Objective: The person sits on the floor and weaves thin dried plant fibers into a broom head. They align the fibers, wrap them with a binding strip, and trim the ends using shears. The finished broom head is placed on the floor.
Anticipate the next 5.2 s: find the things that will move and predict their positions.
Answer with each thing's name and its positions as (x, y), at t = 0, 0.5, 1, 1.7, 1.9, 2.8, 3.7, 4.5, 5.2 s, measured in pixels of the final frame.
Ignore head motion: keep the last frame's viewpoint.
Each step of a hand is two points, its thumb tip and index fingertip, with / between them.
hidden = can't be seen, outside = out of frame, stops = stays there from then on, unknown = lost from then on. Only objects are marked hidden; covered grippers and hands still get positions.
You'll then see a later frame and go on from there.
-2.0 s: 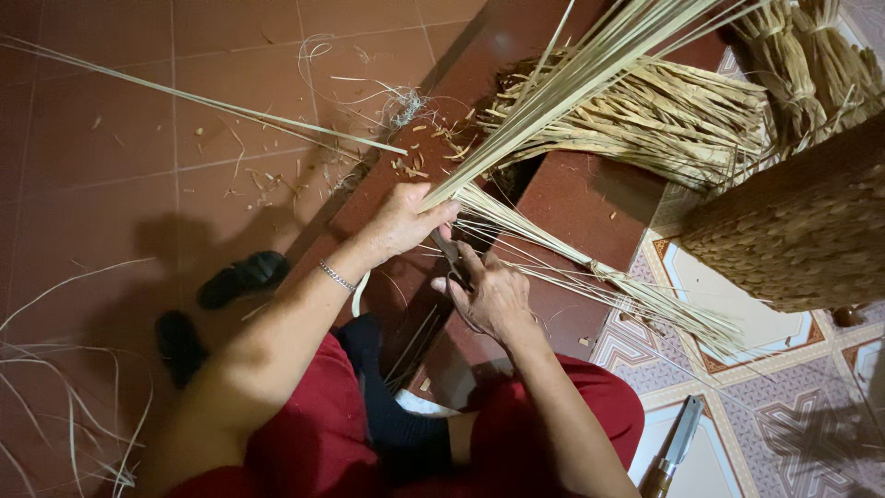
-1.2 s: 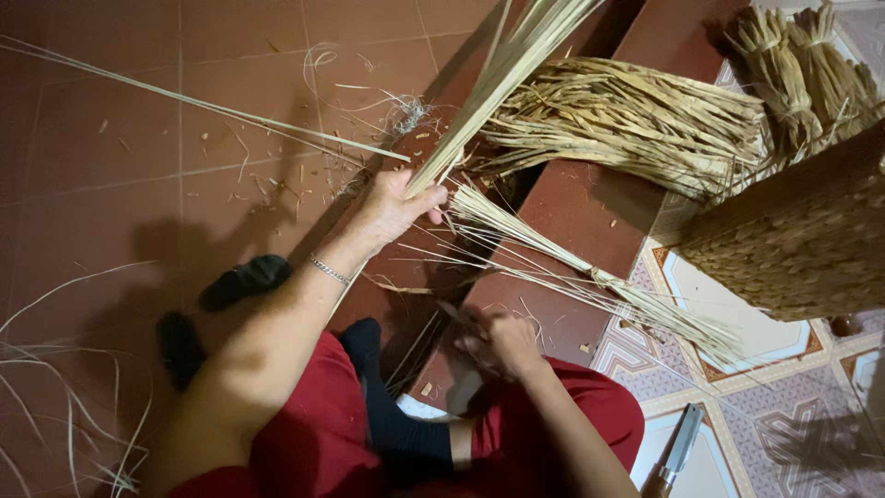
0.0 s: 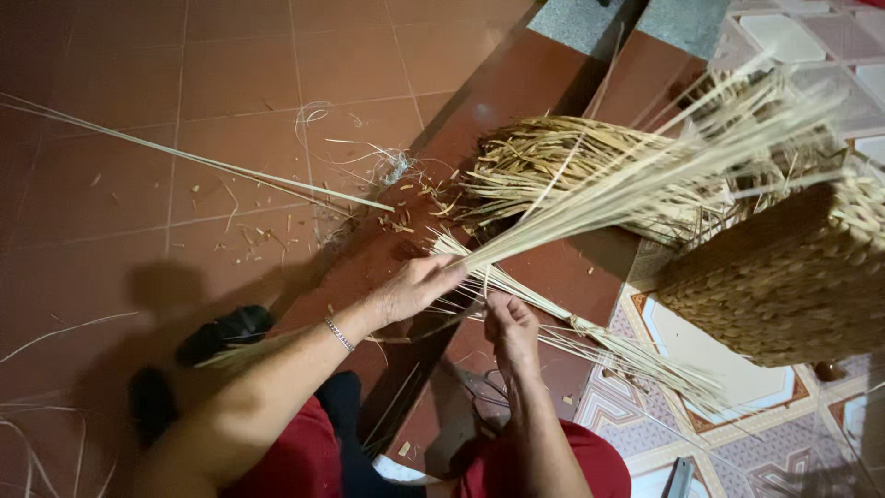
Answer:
long bundle of straight pale strips: (477, 260) (474, 287) (465, 287) (452, 290) (456, 289) (449, 267) (458, 266) (490, 300) (490, 303)
short tan binding strip: (485, 281) (464, 274) (460, 278) (459, 289) (460, 289) (438, 269) (446, 271) (469, 286) (471, 297)
left hand: (458, 273)/(463, 266) (464, 290)/(465, 290) (449, 286)/(450, 281) (453, 294)/(450, 287) (452, 296)/(455, 280) (439, 266)/(440, 280) (443, 276)/(446, 274) (470, 286)/(456, 298) (466, 309)/(480, 281)
right hand: (493, 293)/(487, 300) (483, 301)/(479, 303) (472, 290)/(476, 284) (467, 274)/(465, 268) (467, 273)/(465, 267) (443, 297)/(445, 294) (468, 282)/(465, 282) (481, 307)/(481, 293) (478, 306)/(484, 297)

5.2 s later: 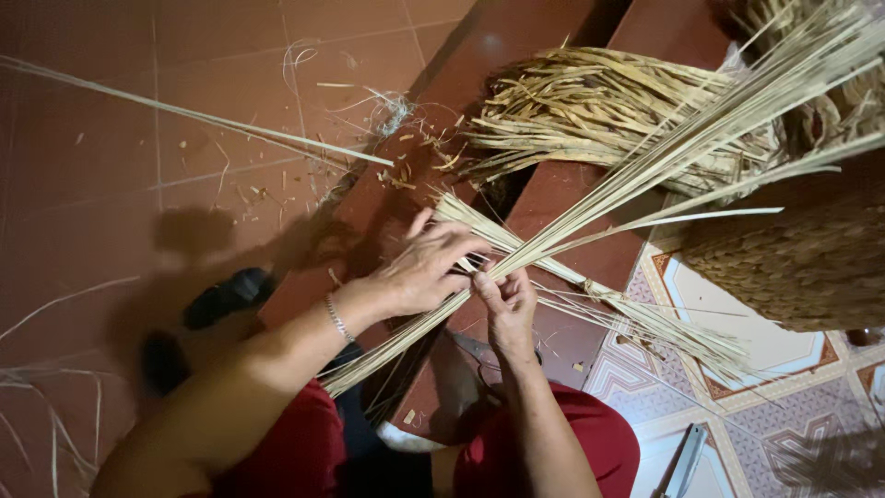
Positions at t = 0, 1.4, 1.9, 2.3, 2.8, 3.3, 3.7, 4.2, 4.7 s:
long bundle of straight pale strips: (495, 271) (491, 279) (485, 282) (480, 286) (481, 283) (481, 274) (476, 277) (476, 274) (498, 268)
short tan binding strip: (473, 266) (473, 268) (473, 278) (468, 287) (470, 282) (474, 277) (468, 284) (470, 277) (497, 268)
left hand: (468, 280)/(482, 250) (475, 277)/(473, 258) (463, 274)/(460, 266) (470, 273)/(463, 270) (458, 276)/(457, 273) (466, 282)/(453, 278) (457, 270)/(440, 289) (459, 270)/(460, 296) (431, 298)/(428, 276)
right hand: (481, 275)/(488, 264) (487, 276)/(500, 262) (482, 277)/(496, 262) (474, 282)/(492, 263) (482, 278)/(491, 263) (484, 274)/(475, 259) (487, 273)/(479, 259) (491, 268)/(483, 258) (522, 261)/(514, 251)

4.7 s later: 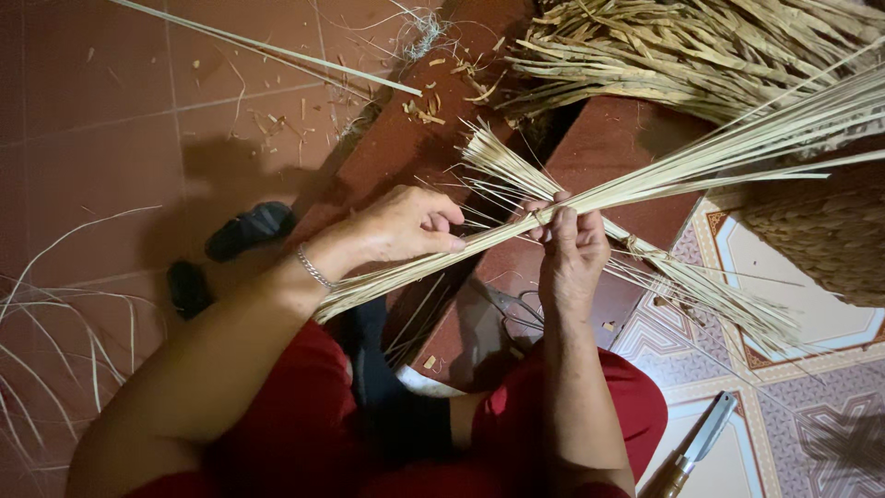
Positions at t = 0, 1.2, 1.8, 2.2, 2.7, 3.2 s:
long bundle of straight pale strips: (539, 217) (584, 209) (555, 69) outside outside (768, 86)
short tan binding strip: (538, 217) (581, 209) (576, 51) (633, 65) (703, 81) (765, 96)
left hand: (462, 246)/(459, 221) (334, 212)/(324, 150) (374, 238)/(376, 238) (406, 176)/(427, 184) (482, 244)/(490, 209) (443, 213)/(453, 201)
right hand: (569, 210)/(560, 198) (628, 202)/(621, 189) (593, 102)/(629, 50) (394, 265)/(419, 215) (668, 190)/(646, 196) (744, 198)/(725, 219)

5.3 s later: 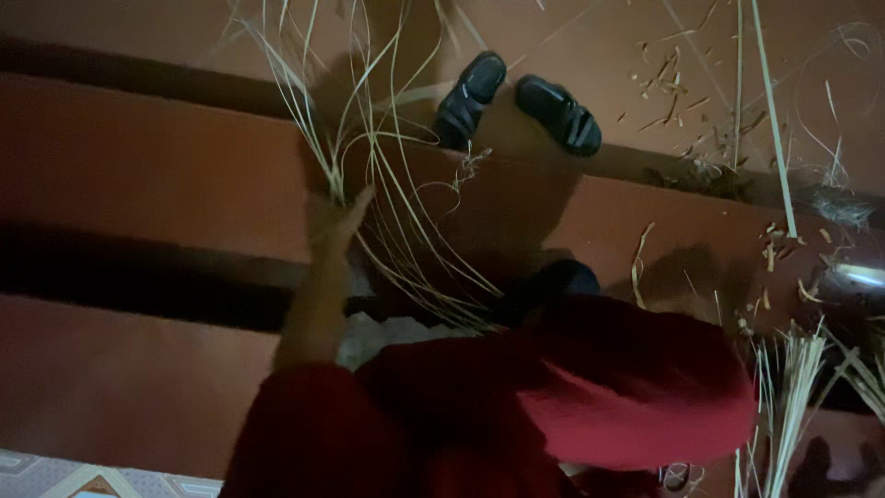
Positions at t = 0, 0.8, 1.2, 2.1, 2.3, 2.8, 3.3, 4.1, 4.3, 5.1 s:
bunch of long curly pale strips: (339, 187) (389, 165) (548, 120) (403, 41) (378, 5) outside (681, 276) (704, 410) (680, 420) (652, 413)
left hand: (375, 191)/(312, 192) (409, 168)/(406, 164) (562, 143)/(562, 122) (415, 5)/outside outside outside (649, 126)/(652, 161) (739, 382)/(721, 362) outside outside
right hand: (817, 460)/(853, 464) (776, 427)/(807, 433) (711, 278)/(755, 244) outside outside (677, 337)/(666, 281) (880, 445)/outside outside/(791, 495) (763, 487)/(756, 458) (738, 453)/(710, 419)

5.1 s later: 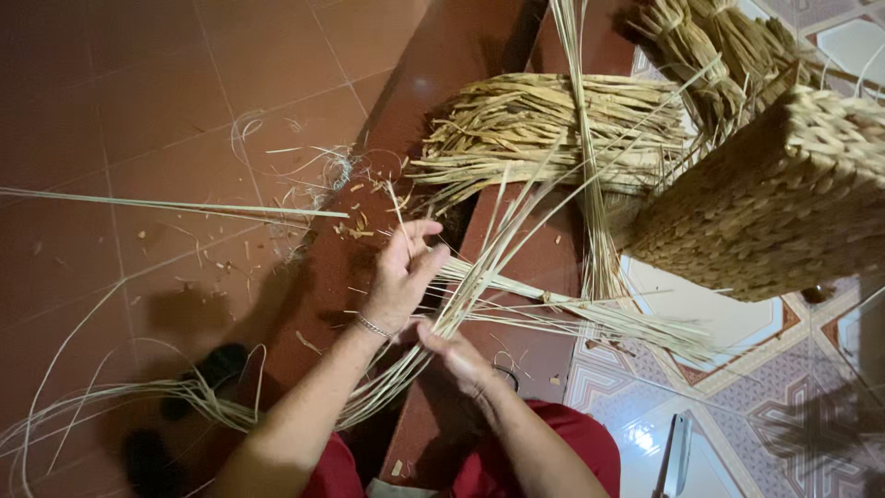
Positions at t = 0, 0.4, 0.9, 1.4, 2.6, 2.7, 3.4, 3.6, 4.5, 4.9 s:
bunch of long curly pale strips: (366, 398) (377, 400) (382, 395) (381, 398) (333, 372) (336, 373) (341, 380) (342, 382) (351, 373) (350, 376)
left hand: (437, 249)/(436, 233) (459, 248)/(462, 233) (439, 234)/(438, 220) (445, 243)/(451, 249) (458, 273)/(450, 275) (462, 277)/(453, 279) (462, 287)/(462, 287) (462, 292)/(466, 284) (457, 293)/(454, 290) (457, 293)/(455, 288)
right hand: (418, 324)/(400, 332) (408, 345)/(391, 349) (399, 352)/(372, 353) (398, 361)/(382, 354) (507, 316)/(503, 303) (496, 309)/(495, 297) (492, 306)/(493, 301) (490, 310)/(491, 290) (508, 306)/(504, 289) (505, 312)/(497, 298)

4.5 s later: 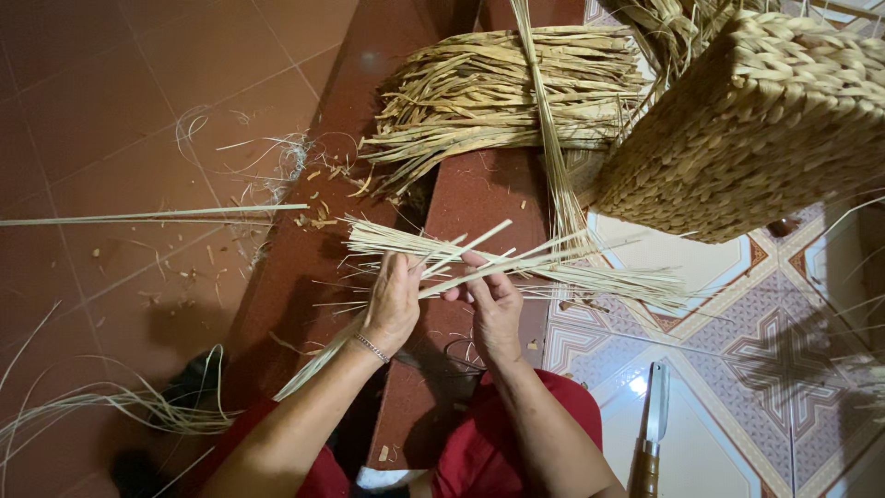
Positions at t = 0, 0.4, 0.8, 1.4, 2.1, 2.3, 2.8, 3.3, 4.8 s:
bunch of long curly pale strips: (318, 362) (317, 365) (318, 366) (324, 368) (323, 376) (323, 376) (308, 371) (350, 390) (350, 375)
left hand: (419, 267)/(416, 264) (419, 267)/(417, 262) (420, 262)/(420, 259) (432, 266)/(432, 254) (437, 275)/(433, 270) (437, 273)/(431, 272) (424, 279)/(419, 281) (422, 271)/(427, 270) (432, 290)/(434, 289)
right hand: (473, 274)/(467, 257) (469, 279)/(460, 267) (461, 283)/(452, 275) (432, 295)/(436, 276) (434, 294)/(433, 279) (436, 294)/(436, 279) (470, 270)/(465, 266) (434, 297)/(436, 284) (501, 263)/(502, 256)

